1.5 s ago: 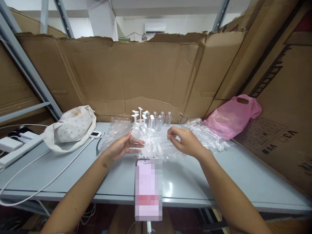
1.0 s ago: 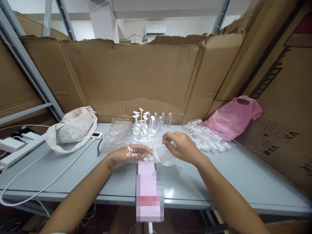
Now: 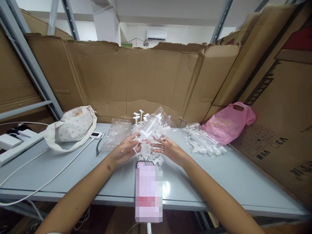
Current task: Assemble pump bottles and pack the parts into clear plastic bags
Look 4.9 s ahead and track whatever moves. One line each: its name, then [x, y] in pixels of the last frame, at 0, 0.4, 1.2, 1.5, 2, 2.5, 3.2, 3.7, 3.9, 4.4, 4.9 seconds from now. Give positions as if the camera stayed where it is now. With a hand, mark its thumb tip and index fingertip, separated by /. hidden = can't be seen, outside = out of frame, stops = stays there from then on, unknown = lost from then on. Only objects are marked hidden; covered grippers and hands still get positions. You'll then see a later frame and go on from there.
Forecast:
clear plastic bag: [154, 128] [159, 129] [179, 120] [178, 120] [178, 118] [172, 117] [175, 116] [186, 113] [183, 115] [171, 119] [156, 151]
clear graduated bottle: [150, 127] [152, 131] [120, 115] [117, 132] [115, 137] stops
bunch of small white caps: [156, 135] [165, 134] [191, 126] [190, 125] [187, 124] [178, 124] [153, 141] hidden hidden hidden hidden
left hand: [139, 141]/[143, 134] [139, 140]/[142, 132] [117, 126]/[114, 116] [114, 135]/[115, 129] [138, 139]/[139, 134] [143, 140]/[144, 135] [142, 140]/[144, 136] [140, 138]/[143, 134] [138, 135]/[140, 131] [135, 135]/[136, 133] [135, 133]/[140, 137]
right hand: [165, 141]/[158, 136] [169, 133]/[169, 133] [186, 126]/[186, 125] [183, 127]/[184, 126] [181, 127]/[179, 126] [175, 127]/[172, 122] [181, 125]/[177, 119] [193, 123]/[189, 117] [192, 123]/[188, 119] [180, 128]/[177, 125] [163, 144]/[159, 135]

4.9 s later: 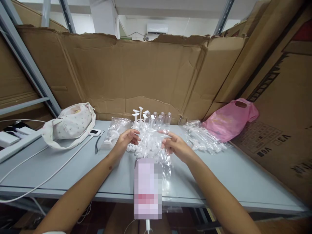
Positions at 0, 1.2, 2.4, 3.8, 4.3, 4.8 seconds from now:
clear plastic bag: [155, 148] [144, 187] [170, 184] [152, 178] [147, 142] [154, 140]
left hand: [134, 131]/[139, 135] [144, 143]/[145, 145] [141, 140]/[140, 146] [143, 138]/[140, 142] [133, 130]/[131, 132] [140, 136]/[138, 140]
right hand: [163, 141]/[158, 132] [152, 145]/[154, 147] [164, 136]/[165, 140] [168, 133]/[168, 137] [160, 140]/[162, 144] [167, 134]/[168, 138]

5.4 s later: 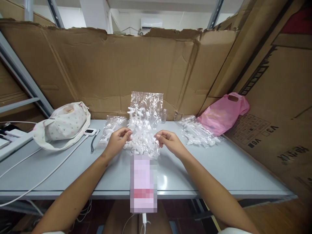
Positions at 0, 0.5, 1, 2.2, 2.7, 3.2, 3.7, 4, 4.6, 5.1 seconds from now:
clear plastic bag: [146, 117] [153, 115] [143, 109] [144, 123] [143, 124] [142, 121] [144, 127] [144, 127] [142, 124] [140, 125]
left hand: [132, 132]/[131, 135] [137, 143]/[141, 135] [135, 138]/[137, 133] [136, 137]/[139, 130] [141, 139]/[137, 126] [140, 138]/[137, 127] [142, 139]/[137, 125] [141, 139]/[136, 124] [133, 133]/[131, 122] [130, 131]/[129, 121]
right hand: [156, 134]/[156, 138] [162, 130]/[161, 132] [158, 139]/[161, 118] [154, 137]/[155, 135] [148, 141]/[150, 138] [149, 139]/[148, 139] [148, 140]/[149, 139] [148, 139]/[148, 139] [153, 135]/[147, 133] [154, 136]/[149, 128]

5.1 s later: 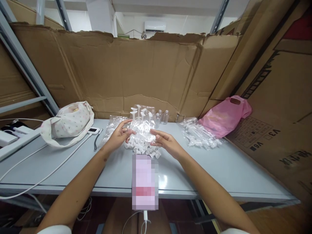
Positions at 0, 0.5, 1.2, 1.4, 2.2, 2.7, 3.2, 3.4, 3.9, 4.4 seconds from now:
clear plastic bag: [143, 125] [148, 125] [116, 125] [114, 131] stops
clear graduated bottle: [112, 131] [114, 131] [78, 109] [102, 110] [139, 125] [149, 131] [151, 135] [152, 135] [152, 134] [150, 138]
small white nozzle cap: hidden hidden [74, 98] [105, 100] [123, 119] [135, 133] [139, 141] [141, 143] [140, 137] hidden
left hand: [133, 131]/[132, 120] [118, 133]/[113, 123] [85, 114]/[79, 113] [101, 116]/[101, 115] [132, 129]/[135, 123] [139, 137]/[138, 133] [142, 144]/[137, 145] [144, 145]/[139, 151] [143, 142]/[141, 136] [140, 142]/[136, 144]
right hand: [156, 136]/[152, 128] [158, 136]/[153, 127] [125, 137]/[118, 131] [124, 135]/[118, 130] [146, 127]/[134, 122] [149, 133]/[150, 131] [152, 138]/[151, 138] [154, 139]/[153, 137] [152, 134]/[152, 135] [151, 136]/[150, 140]

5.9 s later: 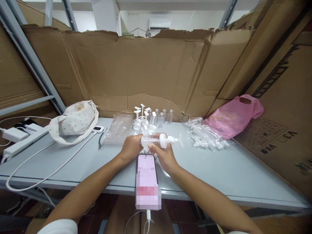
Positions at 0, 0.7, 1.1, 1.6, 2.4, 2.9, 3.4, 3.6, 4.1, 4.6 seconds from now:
clear graduated bottle: [151, 140] [156, 135] [158, 132] [156, 132] [156, 133] [157, 133] [160, 130] [159, 130] [152, 137] [149, 140]
white pump plunger: [173, 140] [172, 128] [176, 129] [175, 130] [175, 131] [176, 130] [179, 129] [177, 130] [169, 130] [165, 133]
left hand: [144, 144]/[143, 147] [148, 140]/[143, 144] [146, 137]/[144, 136] [144, 134]/[143, 141] [143, 132]/[142, 144] [146, 136]/[143, 137] [142, 136]/[142, 135] [140, 136]/[142, 133] [150, 146]/[150, 131] [150, 147]/[151, 133]
right hand: [149, 145]/[152, 138] [158, 133]/[157, 134] [157, 135]/[156, 131] [155, 137]/[155, 136] [156, 136]/[155, 135] [156, 135]/[156, 133] [160, 132]/[162, 132] [158, 133]/[161, 132] [153, 139]/[154, 137] [160, 132]/[158, 132]

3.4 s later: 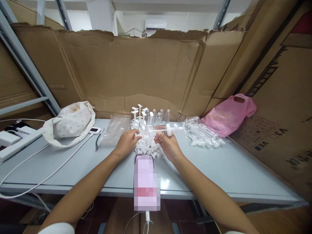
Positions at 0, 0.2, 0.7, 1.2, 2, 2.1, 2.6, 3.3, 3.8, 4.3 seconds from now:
clear graduated bottle: [157, 130] [157, 131] [149, 138] [147, 140] [141, 138] [136, 133] [138, 133] [144, 138] [172, 118] [172, 120]
white pump plunger: [176, 129] [175, 129] [167, 130] [163, 133] [179, 123] [183, 121] [159, 120] stops
left hand: [140, 137]/[139, 136] [138, 137]/[140, 134] [148, 147]/[147, 132] [148, 147]/[149, 134] [144, 143]/[143, 132] [140, 138]/[137, 127] [138, 138]/[136, 128] [142, 143]/[147, 133] stops
right hand: [157, 133]/[160, 132] [156, 133]/[159, 133] [150, 139]/[152, 137] [158, 133]/[156, 132] [183, 117]/[179, 123] [187, 113]/[185, 119] [155, 118]/[158, 119] [144, 146]/[142, 135] [168, 121]/[172, 119] [169, 123]/[171, 121]

